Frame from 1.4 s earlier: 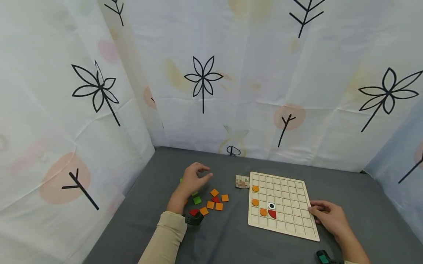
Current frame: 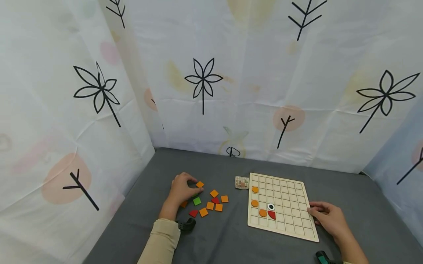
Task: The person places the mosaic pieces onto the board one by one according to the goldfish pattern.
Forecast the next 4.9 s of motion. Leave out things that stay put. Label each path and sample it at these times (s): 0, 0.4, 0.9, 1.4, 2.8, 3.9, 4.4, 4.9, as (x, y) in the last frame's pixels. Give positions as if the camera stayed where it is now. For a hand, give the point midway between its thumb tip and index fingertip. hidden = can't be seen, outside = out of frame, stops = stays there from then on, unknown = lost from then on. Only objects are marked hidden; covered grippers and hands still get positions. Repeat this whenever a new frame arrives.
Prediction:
orange square tile: (200, 185) (200, 184) (201, 183) (226, 182) (270, 198) stops
left hand: (199, 187) (199, 187) (200, 186) (226, 185) (271, 199) (270, 198) (248, 190) (221, 187)

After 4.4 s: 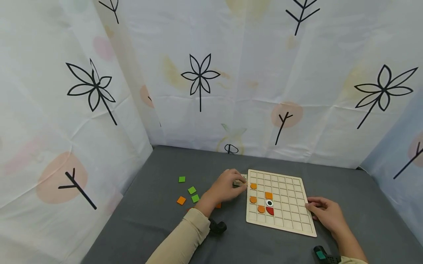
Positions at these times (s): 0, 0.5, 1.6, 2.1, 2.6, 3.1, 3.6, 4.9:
red quarter-circle tile: (193, 211) (193, 211) (193, 211) (193, 211) (193, 211) (193, 209) (213, 192) (269, 186)
left hand: (246, 187) (219, 185) (190, 202) (192, 213) (192, 215) (193, 213) (213, 197) (271, 189)

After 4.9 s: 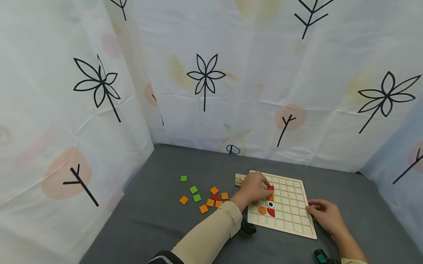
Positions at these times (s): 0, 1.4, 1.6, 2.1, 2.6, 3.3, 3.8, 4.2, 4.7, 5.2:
orange square tile: (184, 200) (184, 200) (184, 200) (184, 200) (184, 200) (184, 200) (184, 202) (185, 204) (191, 201) (221, 192)
left hand: (272, 190) (271, 189) (270, 187) (249, 175) (209, 178) (184, 203) (183, 204) (183, 206) (189, 204) (220, 196)

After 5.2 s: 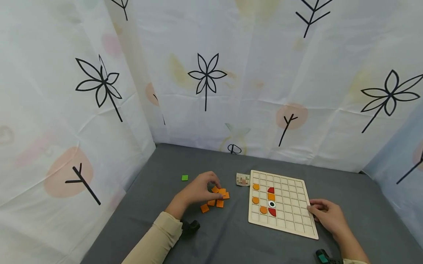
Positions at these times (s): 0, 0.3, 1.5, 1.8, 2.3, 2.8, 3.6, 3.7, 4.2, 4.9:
orange square tile: (222, 191) (247, 190) (279, 197) stops
left hand: (221, 196) (245, 194) (279, 199) (278, 198) (279, 198) (272, 191) (218, 187) (215, 188) (215, 192) (213, 188)

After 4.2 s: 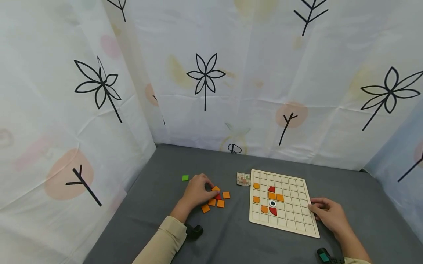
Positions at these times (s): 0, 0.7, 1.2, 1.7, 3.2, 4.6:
orange square tile: (216, 189) (214, 186) (214, 186) (214, 186) (279, 201) (282, 205)
left hand: (215, 192) (214, 188) (213, 189) (213, 189) (279, 202) (279, 204)

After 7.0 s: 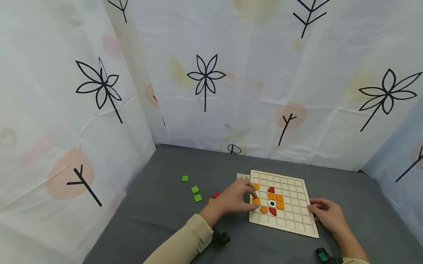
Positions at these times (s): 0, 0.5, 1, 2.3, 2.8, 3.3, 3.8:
orange square tile: (256, 201) (282, 210) (281, 213) stops
left hand: (257, 205) (284, 213) (283, 215) (260, 203) (222, 197) (210, 202) (210, 204)

